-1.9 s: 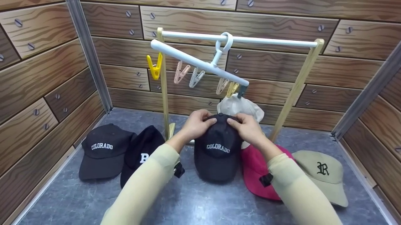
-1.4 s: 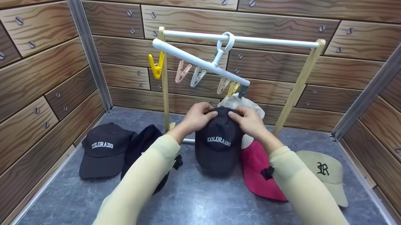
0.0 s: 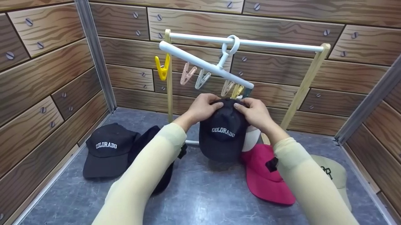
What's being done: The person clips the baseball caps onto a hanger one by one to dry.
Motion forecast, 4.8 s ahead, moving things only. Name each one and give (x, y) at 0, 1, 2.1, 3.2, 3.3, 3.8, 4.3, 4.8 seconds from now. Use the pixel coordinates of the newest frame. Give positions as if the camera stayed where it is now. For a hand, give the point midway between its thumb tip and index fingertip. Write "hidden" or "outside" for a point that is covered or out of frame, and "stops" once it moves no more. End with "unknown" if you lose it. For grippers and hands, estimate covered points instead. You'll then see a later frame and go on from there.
white hanger with clips: (211, 67) (211, 67) (212, 68) (218, 69) stops
right hand: (240, 109) (240, 100) (239, 94) (239, 94) (239, 94) (242, 96) (243, 97) (239, 99)

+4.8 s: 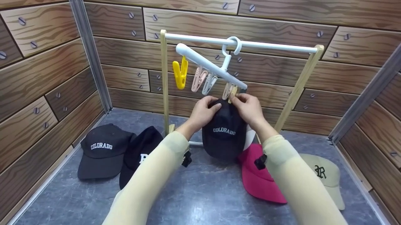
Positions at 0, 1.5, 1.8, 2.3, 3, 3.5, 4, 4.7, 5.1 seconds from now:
black COLORADO cap: (224, 130) (230, 122) stops
left hand: (226, 106) (225, 130) (227, 135) (239, 146) (253, 155) (259, 157) (263, 158) stops
right hand: (235, 100) (244, 121) (248, 126) (257, 136) (269, 146) (278, 150) (281, 151) (281, 155) (280, 158)

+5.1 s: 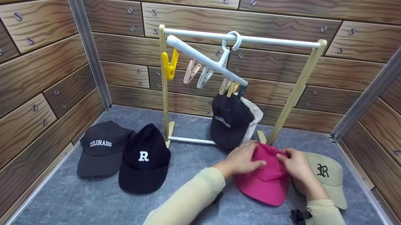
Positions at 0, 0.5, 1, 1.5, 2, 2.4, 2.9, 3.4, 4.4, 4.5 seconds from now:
pink baseball cap: (263, 174) (264, 175) (269, 179) (270, 181) (263, 179) (255, 178) (245, 176) (235, 172) (218, 158) (218, 157)
left hand: (266, 156) (268, 151) (269, 152) (267, 154) (262, 150) (255, 149) (246, 146) (235, 143) (217, 129) (216, 128)
right hand: (281, 155) (280, 154) (281, 153) (280, 153) (275, 151) (267, 152) (258, 149) (247, 146) (230, 133) (229, 132)

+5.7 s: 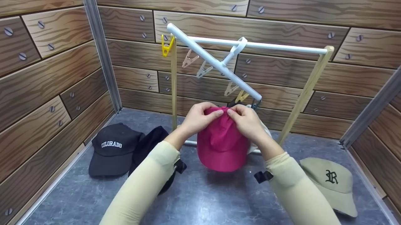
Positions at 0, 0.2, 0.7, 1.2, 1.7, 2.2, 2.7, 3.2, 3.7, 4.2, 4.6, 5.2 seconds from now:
pink baseball cap: (223, 139) (223, 138) (223, 134) (224, 131) (223, 131) (220, 134) (218, 133) (218, 131) (220, 129) (223, 129) (226, 128) (227, 127)
left hand: (227, 115) (227, 114) (225, 111) (224, 109) (225, 109) (225, 110) (224, 108) (223, 105) (224, 104) (226, 102) (228, 101) (228, 100)
right hand: (233, 115) (233, 114) (233, 111) (232, 107) (232, 96) (232, 92) (231, 91) (231, 90) (233, 89) (234, 90) stops

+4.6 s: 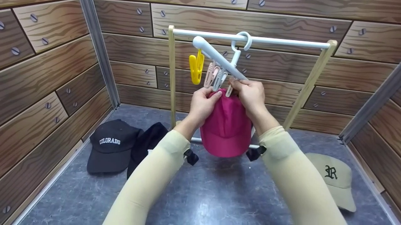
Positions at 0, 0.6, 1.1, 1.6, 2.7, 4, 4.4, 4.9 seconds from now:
pink baseball cap: (226, 124) (227, 123) (228, 120) (228, 117) stops
left hand: (228, 96) (228, 96) (224, 100) (219, 108) (216, 131) (215, 146) (211, 147) (207, 141)
right hand: (234, 87) (235, 88) (239, 95) (247, 105) (254, 128) (257, 147) (255, 150) (246, 157)

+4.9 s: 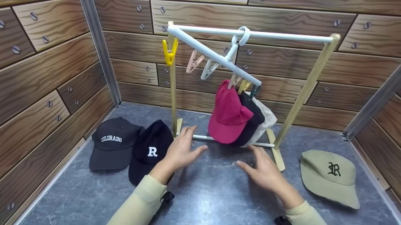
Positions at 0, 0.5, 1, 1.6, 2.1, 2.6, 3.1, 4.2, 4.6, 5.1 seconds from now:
navy cap with white R: (152, 153) (152, 153) (152, 153) (152, 153) (152, 153) (154, 152) (153, 152) (163, 156) (169, 154) (174, 153)
left hand: (208, 138) (200, 133) (186, 125) (168, 122) (164, 126) (164, 127) (162, 127) (166, 132) (168, 131) (173, 128)
right hand: (248, 154) (236, 157) (221, 155) (199, 151) (187, 147) (180, 142) (177, 142) (181, 144) (187, 140) (193, 140)

